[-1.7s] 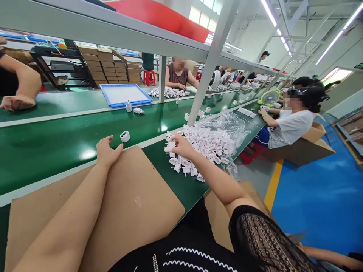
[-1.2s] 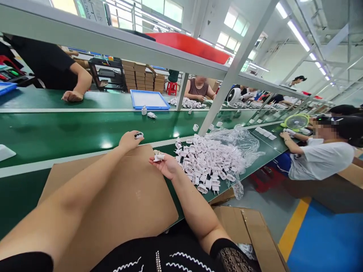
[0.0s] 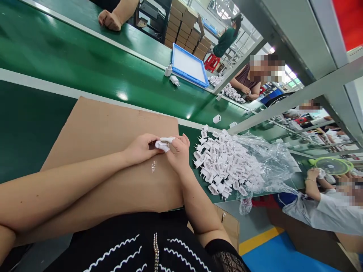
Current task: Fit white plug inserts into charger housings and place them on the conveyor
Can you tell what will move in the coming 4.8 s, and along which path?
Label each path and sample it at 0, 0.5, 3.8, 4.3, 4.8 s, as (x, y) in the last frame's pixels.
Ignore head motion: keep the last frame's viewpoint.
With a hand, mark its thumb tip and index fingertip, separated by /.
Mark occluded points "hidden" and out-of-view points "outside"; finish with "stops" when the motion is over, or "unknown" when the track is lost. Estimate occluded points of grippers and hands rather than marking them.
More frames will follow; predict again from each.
white plug insert: hidden hidden (165, 140) (164, 141) (159, 146)
right hand: (165, 146)/(160, 143) (166, 147)/(161, 145) (159, 146)/(165, 138) (159, 146)/(167, 137) (158, 152)/(156, 148)

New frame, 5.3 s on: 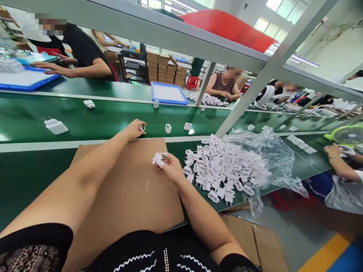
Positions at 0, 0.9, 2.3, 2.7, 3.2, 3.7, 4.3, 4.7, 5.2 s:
white charger housing: (142, 128) (146, 170) (143, 170) (142, 171) (123, 159) (71, 133) (62, 137) stops
white plug insert: (157, 159) (137, 169) (137, 169) (140, 168) (113, 159) (61, 130) (57, 133) stops
white charger housing: (168, 128) (168, 128) (168, 128) (168, 128) (168, 128) (168, 128) (135, 126) (143, 138) (140, 153)
white charger housing: (188, 126) (188, 126) (188, 126) (188, 126) (188, 126) (188, 126) (142, 131) (147, 146) (162, 167)
white plug insert: hidden hidden hidden hidden hidden hidden (178, 153) (175, 150) (160, 162)
left hand: (148, 134)/(146, 127) (151, 174)/(151, 168) (151, 174)/(150, 170) (150, 173)/(151, 166) (138, 157)/(137, 155) (102, 127)/(89, 124) (138, 133)/(134, 130) (145, 149)/(144, 144) (156, 173)/(156, 166)
right hand: (155, 161)/(156, 156) (152, 168)/(151, 161) (154, 168)/(148, 164) (156, 171)/(149, 170) (164, 161)/(168, 150) (190, 161)/(187, 155) (176, 153)/(179, 149) (174, 149)/(173, 148) (158, 163)/(159, 157)

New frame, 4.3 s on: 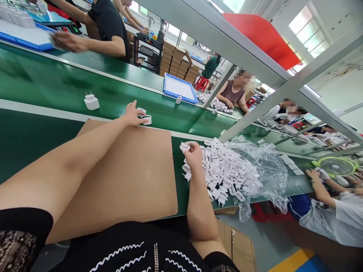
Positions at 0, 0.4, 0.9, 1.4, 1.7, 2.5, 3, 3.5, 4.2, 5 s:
white charger housing: (141, 113) (151, 127) (147, 140) stops
white charger housing: (146, 119) (159, 136) (156, 154) (146, 151) (144, 150) (147, 152) (142, 133) (141, 120) (168, 118) hidden
white plug insert: (184, 147) (194, 145) (159, 148) (136, 143) (137, 143) (146, 149) (148, 131) (142, 112) (171, 119) hidden
left hand: (147, 120)/(142, 116) (152, 137)/(151, 132) (160, 162)/(160, 156) (160, 162)/(158, 159) (160, 161)/(158, 160) (159, 161)/(161, 154) (146, 134)/(146, 131) (137, 118)/(139, 118) (167, 123)/(166, 113) (154, 119)/(161, 113)
right hand: (182, 147)/(185, 144) (183, 143)/(181, 142) (165, 153)/(166, 148) (162, 156)/(159, 153) (164, 158)/(159, 155) (165, 159)/(161, 157) (175, 146)/(178, 139) (182, 153)/(181, 148) (174, 148)/(173, 146) (176, 146)/(181, 142)

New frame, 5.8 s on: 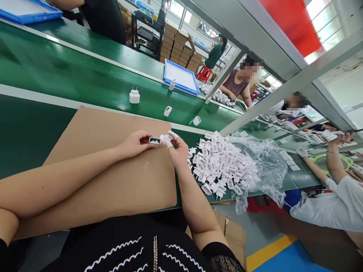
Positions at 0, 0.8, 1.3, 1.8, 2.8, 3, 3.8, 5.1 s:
white charger housing: (154, 141) (152, 140) (131, 100) (42, 74) stops
white plug insert: (164, 140) (155, 139) (132, 95) (94, 85) stops
white charger housing: (168, 111) (168, 111) (168, 111) (145, 103) (155, 141) (154, 141) (152, 140) (104, 92)
white plug insert: hidden hidden (189, 155) (190, 147) (157, 139) (155, 139) (155, 139) (102, 85)
white charger housing: (197, 120) (197, 120) (197, 120) (197, 120) (197, 120) (197, 120) (197, 120) (128, 100)
left hand: (157, 145)/(156, 138) (156, 145)/(156, 140) (136, 103)/(130, 104) (147, 106)/(141, 102) (162, 150)/(161, 144) (162, 149)/(159, 145) (162, 149)/(158, 146) (132, 104)/(125, 95)
right hand: (167, 140)/(168, 132) (162, 144)/(155, 140) (190, 156)/(191, 146) (185, 147)/(186, 145) (164, 142)/(163, 134) (167, 144)/(161, 138) (167, 144)/(160, 141) (181, 138)/(179, 134)

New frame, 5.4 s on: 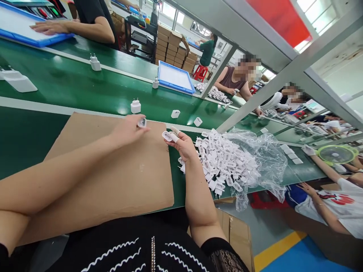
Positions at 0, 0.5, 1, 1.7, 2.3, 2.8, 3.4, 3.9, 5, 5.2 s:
white charger housing: (142, 122) (145, 141) (137, 139) (144, 139) (96, 115) (42, 89) stops
white plug insert: (167, 136) (151, 133) (137, 135) (144, 136) (93, 111) (36, 82) stops
white charger housing: (175, 113) (175, 113) (175, 113) (175, 113) (175, 113) (155, 125) (146, 141) (141, 140) (133, 137) (132, 137)
white plug insert: hidden hidden hidden hidden (174, 147) (184, 128) (124, 124) (115, 130) (112, 128) (112, 127)
left hand: (149, 128)/(144, 118) (156, 156)/(158, 142) (157, 151)/(150, 149) (153, 141)/(150, 140) (137, 105)/(126, 91) (155, 129)/(155, 124) (157, 150)/(158, 140) (156, 148)/(158, 142) stops
right hand: (170, 136)/(170, 129) (162, 139)/(165, 134) (158, 147)/(151, 144) (160, 151)/(162, 133) (176, 152)/(176, 150) (170, 139)/(171, 135) (163, 140)/(165, 135) (164, 143)/(159, 141) (162, 144)/(152, 142) (162, 143)/(153, 142)

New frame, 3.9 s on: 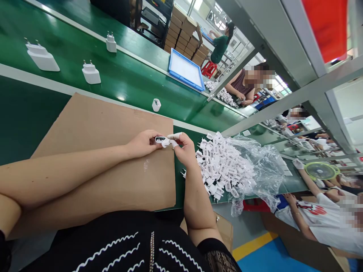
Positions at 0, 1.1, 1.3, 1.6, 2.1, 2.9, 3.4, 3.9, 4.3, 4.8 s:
white charger housing: (159, 141) (156, 138) (155, 138) (155, 137) (154, 137) (142, 107) (100, 80) stops
white plug insert: (166, 142) (153, 135) (152, 133) (150, 132) (151, 134) (142, 102) (98, 70) stops
white charger housing: (156, 105) (156, 105) (156, 105) (156, 105) (156, 105) (156, 105) (148, 115) (141, 125) (154, 143) (153, 143)
white plug insert: hidden hidden hidden hidden hidden (187, 174) (181, 167) (167, 141) (163, 141) (158, 142)
left hand: (164, 145)/(165, 139) (163, 145)/(163, 140) (163, 145)/(163, 139) (163, 145)/(165, 136) (163, 145)/(165, 136) (152, 111)/(150, 109) (106, 84)/(75, 61) (142, 126)/(147, 117) (159, 150)/(158, 142) (159, 150)/(160, 140)
right hand: (173, 142)/(168, 138) (170, 142)/(161, 139) (170, 141)/(161, 139) (169, 141)/(162, 137) (171, 142)/(163, 142) (190, 178)/(186, 167) (181, 170)/(181, 159) (168, 139)/(167, 133) (163, 141)/(164, 136) (160, 144)/(157, 142)

